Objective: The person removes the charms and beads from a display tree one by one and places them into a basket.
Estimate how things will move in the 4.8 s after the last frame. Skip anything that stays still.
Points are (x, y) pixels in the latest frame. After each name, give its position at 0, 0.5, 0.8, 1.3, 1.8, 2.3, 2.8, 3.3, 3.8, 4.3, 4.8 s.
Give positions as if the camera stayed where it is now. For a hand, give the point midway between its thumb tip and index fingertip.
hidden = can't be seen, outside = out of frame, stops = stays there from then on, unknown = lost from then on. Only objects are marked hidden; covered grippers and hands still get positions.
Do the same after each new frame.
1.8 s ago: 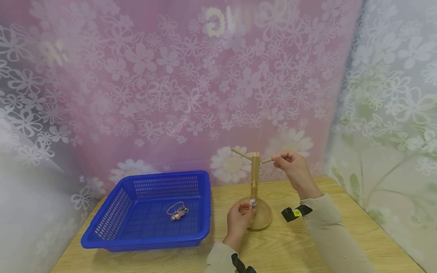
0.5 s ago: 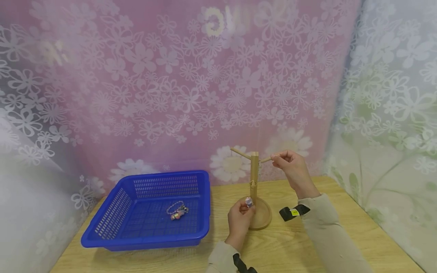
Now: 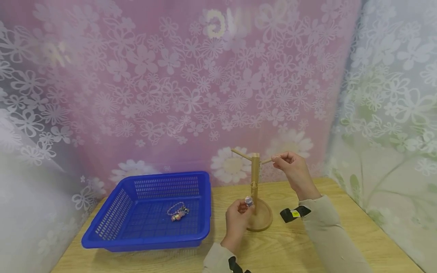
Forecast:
chain bracelet with pink-white charm: (250, 198) (250, 197) (250, 195) (249, 193) (245, 189) (233, 185) (213, 181) (195, 184) (182, 187) (180, 193) (175, 196)
left hand: (257, 204) (258, 202) (258, 201) (258, 198) (253, 194) (241, 189) (221, 185) (202, 188) (188, 191) (181, 189) (179, 189)
right hand: (277, 158) (277, 158) (277, 158) (277, 158) (277, 158) (279, 159) (281, 161) (279, 164) (277, 169) (273, 166) (267, 166)

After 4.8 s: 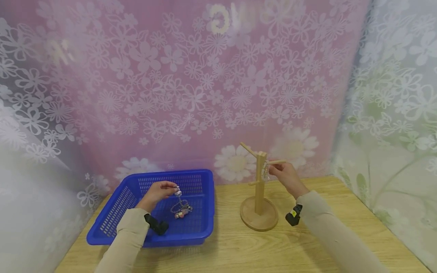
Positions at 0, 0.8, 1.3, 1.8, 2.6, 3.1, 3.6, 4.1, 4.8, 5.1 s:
wooden display tree: (259, 191) (259, 194) (254, 194) (253, 195) (249, 197) stops
chain bracelet with pink-white charm: (178, 195) (179, 207) stops
clear bead bracelet: (266, 171) (266, 171) (266, 171) (266, 171) (266, 171) (266, 171) (266, 171) (252, 181) stops
left hand: (183, 188) (181, 187) (186, 185) (198, 184) (222, 183) (235, 182) (243, 179) (245, 179) stops
right hand: (271, 165) (276, 173) (275, 177) (275, 181) (274, 188) stops

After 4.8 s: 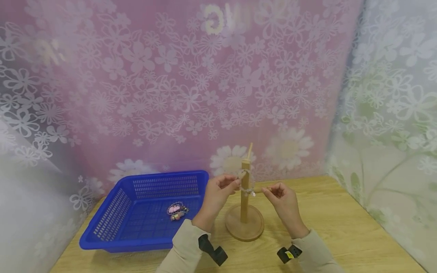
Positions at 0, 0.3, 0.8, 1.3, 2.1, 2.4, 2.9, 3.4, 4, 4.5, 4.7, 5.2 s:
clear bead bracelet: (247, 183) (246, 183) (245, 185) (243, 186) (238, 189) (232, 193) (218, 192) (198, 198) (181, 197) (174, 195) (168, 195) (161, 212)
left hand: (244, 179) (243, 178) (244, 177) (241, 178) (236, 180) (230, 183) (216, 186) (198, 193) (183, 192) (177, 189) (174, 187) (167, 189)

